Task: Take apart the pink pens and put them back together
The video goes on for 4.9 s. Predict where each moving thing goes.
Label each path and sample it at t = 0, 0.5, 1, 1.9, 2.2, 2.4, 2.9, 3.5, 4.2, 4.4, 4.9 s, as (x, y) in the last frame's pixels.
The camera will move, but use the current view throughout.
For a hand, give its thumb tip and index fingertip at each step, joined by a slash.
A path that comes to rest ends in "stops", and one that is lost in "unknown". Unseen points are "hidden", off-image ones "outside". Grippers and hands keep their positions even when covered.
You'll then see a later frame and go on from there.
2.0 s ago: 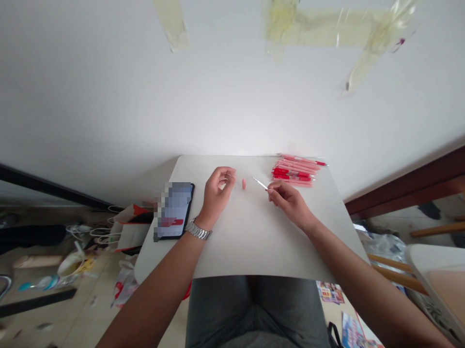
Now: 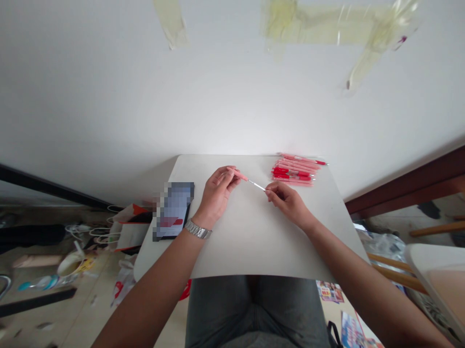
pink pen tip section: (240, 175) (247, 179) (254, 185) (255, 187) (255, 187) (254, 186) (255, 187) (255, 188) (255, 188) (255, 187) (252, 183)
left hand: (233, 171)/(235, 171) (243, 178)/(244, 176) (251, 185)/(253, 182) (254, 188)/(255, 186) (255, 189)/(255, 186) (256, 189)/(255, 187) (255, 190)/(254, 187) (256, 190)/(255, 187) (256, 190)/(256, 187) (256, 189)/(255, 187) (250, 181)/(252, 180)

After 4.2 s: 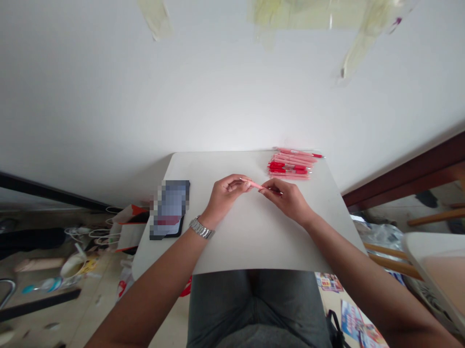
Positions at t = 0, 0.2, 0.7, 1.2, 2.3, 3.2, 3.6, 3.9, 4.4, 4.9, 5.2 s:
pink pen tip section: (250, 183) (250, 182) (247, 178) (252, 179) (280, 182) (267, 185) (263, 181) (262, 182) (251, 178) (244, 176) (242, 172)
pink pen barrel with refill: (267, 190) (266, 190) (262, 191) (263, 191) (287, 166) (280, 167) (278, 166) (283, 162) (297, 158) (290, 165) (288, 166)
left hand: (251, 185)/(251, 182) (251, 184)/(250, 182) (244, 176)/(246, 175) (253, 181)/(256, 177) (260, 190)/(260, 190) (266, 195)/(266, 195) (257, 191)/(259, 187) (255, 191)/(257, 187) (250, 187)/(249, 184) (244, 182)/(245, 182) (244, 178)/(246, 178)
right hand: (262, 191)/(264, 191) (262, 191)/(263, 192) (261, 188)/(259, 196) (262, 188)/(254, 187) (289, 167)/(284, 177) (280, 166)/(274, 167) (272, 169)/(274, 168) (278, 163)/(279, 163) (294, 158)/(294, 160) (284, 165)/(285, 167) (282, 166)/(283, 170)

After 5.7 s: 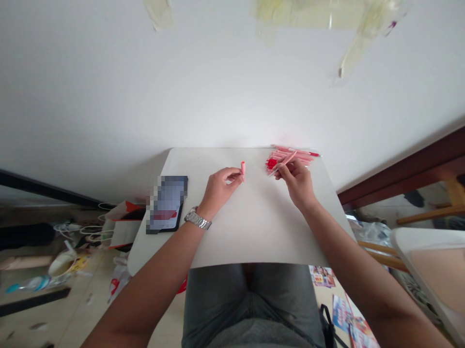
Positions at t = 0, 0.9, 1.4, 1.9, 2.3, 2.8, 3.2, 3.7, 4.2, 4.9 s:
pink pen tip section: (243, 171) (247, 170) (243, 168) (245, 173) (239, 169) (241, 169) (238, 165) (235, 168) (233, 166) (243, 168)
left hand: (244, 177)/(246, 177) (247, 176)/(249, 175) (246, 176)/(247, 175) (246, 179)/(246, 179) (244, 174)/(240, 174) (244, 176)/(243, 163) (239, 173)/(241, 163) (238, 168)/(229, 161) (237, 169)/(230, 162) (244, 176)/(241, 160)

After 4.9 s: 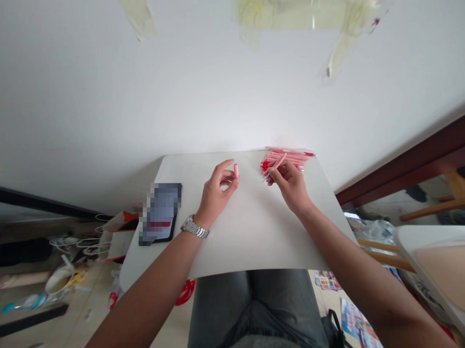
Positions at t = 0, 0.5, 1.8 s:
pink pen tip section: (236, 172) (253, 185) (253, 190)
pink pen barrel with refill: (276, 165) (280, 164) (266, 174)
left hand: (238, 181)/(234, 164) (251, 192)/(254, 187) (255, 193)/(257, 190)
right hand: (271, 168)/(271, 171) (278, 164)/(278, 166) (259, 179)/(260, 182)

